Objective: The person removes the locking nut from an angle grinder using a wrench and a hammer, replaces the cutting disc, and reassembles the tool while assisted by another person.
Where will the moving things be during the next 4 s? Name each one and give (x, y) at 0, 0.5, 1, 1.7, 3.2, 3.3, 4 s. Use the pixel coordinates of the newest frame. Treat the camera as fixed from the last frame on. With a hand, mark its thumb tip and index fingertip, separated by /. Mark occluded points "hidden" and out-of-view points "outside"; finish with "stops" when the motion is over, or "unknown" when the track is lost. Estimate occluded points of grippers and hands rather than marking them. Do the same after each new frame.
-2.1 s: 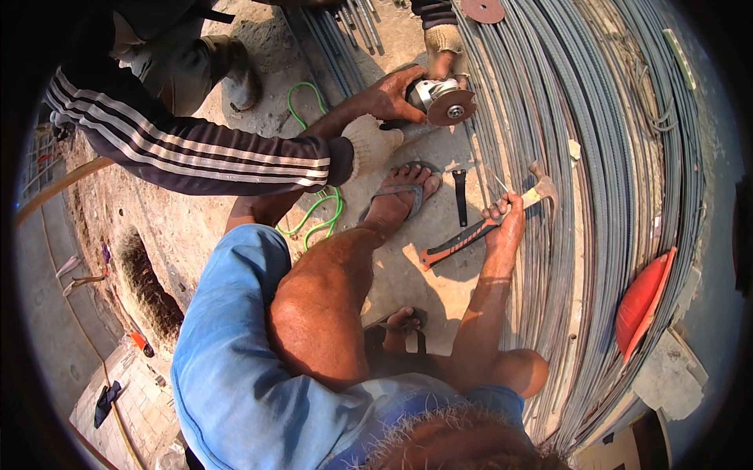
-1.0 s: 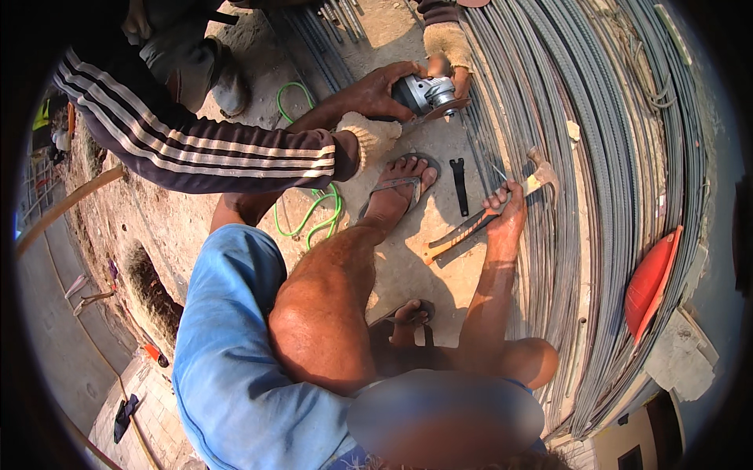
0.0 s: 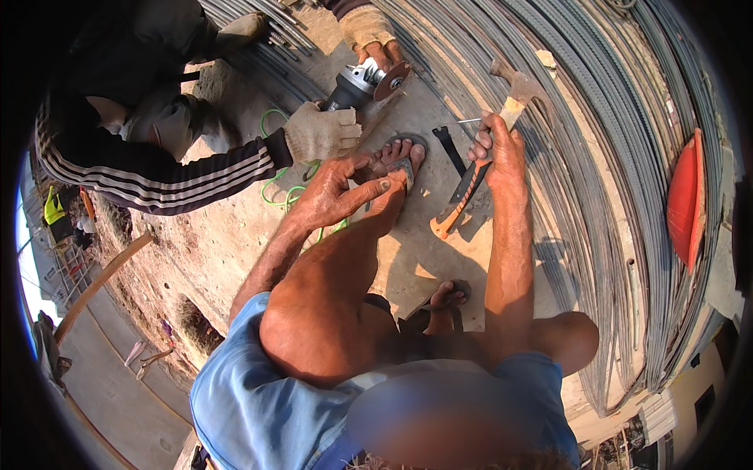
claw hammer with orange and black handle: (487, 155) (484, 141) (475, 150) (478, 156) (498, 93) (491, 93) (494, 83)
steel nail: (469, 120) (456, 114) (400, 39) hidden (388, 34) (390, 34) hidden
left hand: (385, 186)/(377, 177) (456, 129)/(453, 104) (381, 49)/(381, 40) (385, 31)/(379, 33) (378, 44)/(378, 35) (379, 43)/(379, 35) (376, 46)/(375, 41)
right hand: (487, 114)/(485, 124) (470, 105)/(472, 117) (474, 105)/(470, 113) (471, 118)/(466, 117) (497, 41)/(497, 21) (483, 44)/(485, 23) (502, 36)/(506, 13)

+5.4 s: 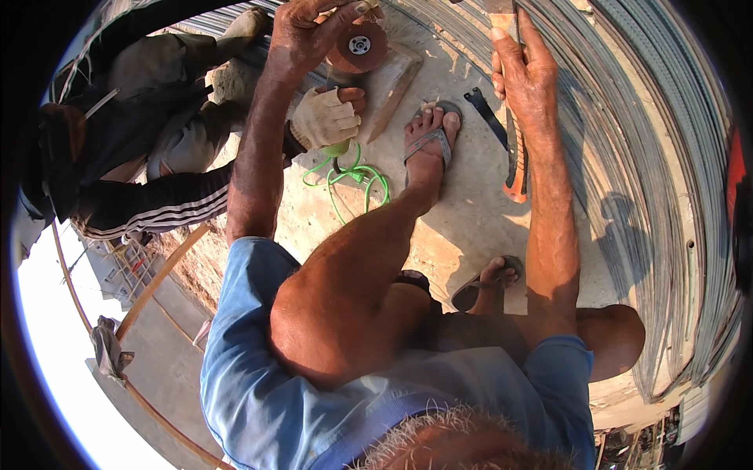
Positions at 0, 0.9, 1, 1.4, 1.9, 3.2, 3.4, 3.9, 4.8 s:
claw hammer with orange and black handle: (513, 92) (514, 91) (511, 89) (499, 91) (444, 75) (498, 137) (497, 148) (397, 155) (380, 157)
steel nail: (367, 6) (346, 34) (342, 35) (335, 39) (334, 45) (392, 35) (396, 43) hidden hidden
left hand: (361, 10)/(360, 3) (364, 37)/(357, 25) (360, 38)/(354, 27) (347, 42)/(344, 36) (344, 48)/(339, 41) (389, 36)/(393, 29) (386, 45)/(390, 38) (382, 42)/(388, 36) (372, 48)/(379, 46)
right hand: (498, 41)/(505, 13) (485, 39)/(501, 6) (480, 39)/(494, 2) (449, 42)/(456, 2) (394, 52)/outside (516, 85)/(514, 70) (523, 97)/(516, 88) (416, 119)/(418, 113) (419, 108)/(441, 101)

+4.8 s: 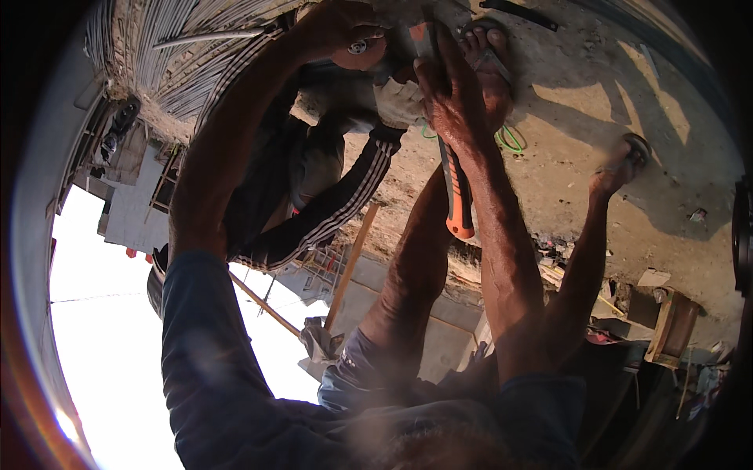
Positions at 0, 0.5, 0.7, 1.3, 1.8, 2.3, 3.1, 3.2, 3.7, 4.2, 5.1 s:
claw hammer with orange and black handle: (441, 112) (459, 101) (454, 89) (483, 77) (465, 89) (449, 113) (473, 106) (471, 105) (439, 113) (449, 119) (460, 108)
right hand: (440, 57)/(454, 35) (450, 54)/(465, 31) (452, 54)/(468, 31) (469, 44)/(489, 22) (452, 47)/(472, 23) (443, 53)/(463, 27) (453, 58)/(480, 35) (457, 60)/(486, 36) (443, 60)/(472, 32) (452, 60)/(486, 28) (471, 63)/(504, 42)

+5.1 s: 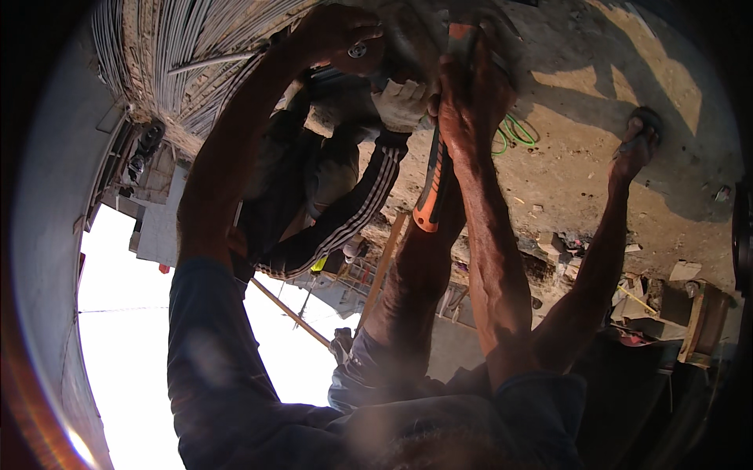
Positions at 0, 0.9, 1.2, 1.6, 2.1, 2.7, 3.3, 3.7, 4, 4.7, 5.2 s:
claw hammer with orange and black handle: (449, 103) (487, 78) (449, 103) (466, 84) (430, 101) (463, 66) (455, 71) (501, 57) (555, 8) outside outside
steel nail: hidden (370, 29) (366, 40) (367, 40) hidden hidden hidden (371, 35) (376, 32) (397, 31) outside
left hand: (372, 35)/(368, 28) (368, 35)/(371, 24) (359, 44)/(367, 30) (354, 42)/(365, 31) (365, 41)/(358, 31) (365, 50)/(367, 33) (365, 46)/(365, 31) (370, 47)/(369, 30) (344, 67)/(328, 64) (406, 61)/(355, 54) (408, 66)/(353, 57)
right hand: (453, 55)/(484, 28) (452, 42)/(481, 12) (432, 50)/(455, 16) (441, 45)/(467, 13) (419, 47)/(443, 10) (432, 39)/(466, 0) (418, 53)/(441, 13) (468, 28)/(483, 5) outside (390, 36)/(399, 25) outside

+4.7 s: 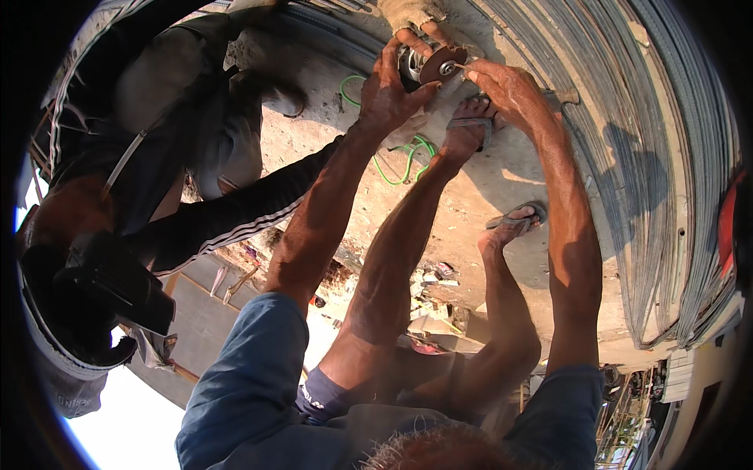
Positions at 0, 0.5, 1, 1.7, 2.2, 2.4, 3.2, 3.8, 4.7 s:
green and black angle grinder: (412, 85) (406, 84) (419, 83) (442, 124) (427, 131) (420, 137) (425, 125) (427, 140) (421, 161)
steel nail: (461, 66) (497, 68) (525, 71) stops
left hand: (436, 89)/(397, 37) (430, 92)/(393, 38) (432, 92)/(409, 39) (428, 91)/(442, 43) (401, 81)/(436, 55) (393, 99)/(421, 62) (381, 107)/(388, 74) (382, 126)/(393, 86) (388, 132)/(423, 93)
right hand: (470, 75)/(470, 67) (541, 100)/(547, 88) (434, 86)/(475, 42) (495, 86)/(484, 26) (450, 109)/(434, 26) (438, 115)/(419, 33) (443, 158)/(441, 127) (447, 176)/(444, 146) (442, 156)/(418, 66)

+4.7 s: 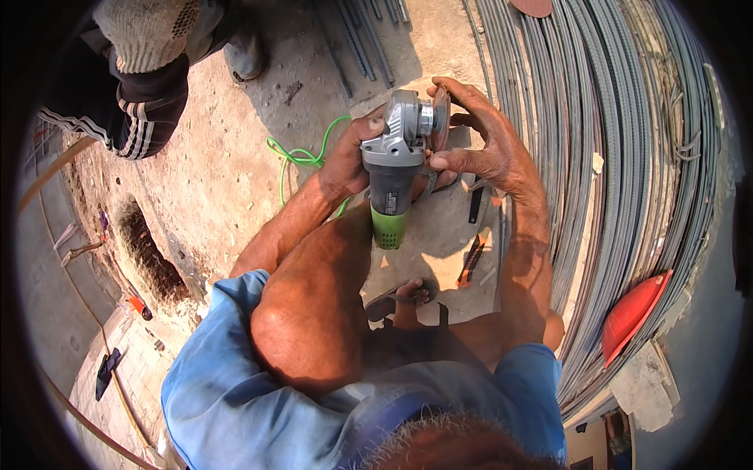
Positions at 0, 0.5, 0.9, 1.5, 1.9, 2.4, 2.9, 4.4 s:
green and black angle grinder: (393, 170) (396, 172) (403, 172) (403, 170) (371, 140) (356, 141) (359, 156) (427, 105)
left hand: (381, 119)/(424, 111) (382, 117)/(421, 117) (402, 122)/(426, 112) (402, 132)/(422, 117) (325, 95)/(383, 89) (297, 105)/(378, 86) (305, 122)/(375, 108) (453, 88)/(429, 61)
right hand: (430, 172)/(441, 85) (434, 167)/(445, 91) (482, 81)/(429, 87) (471, 89)/(432, 86) (381, 163)/(401, 117) (350, 186)/(379, 129) (379, 190)/(403, 146) (385, 141)/(419, 124)

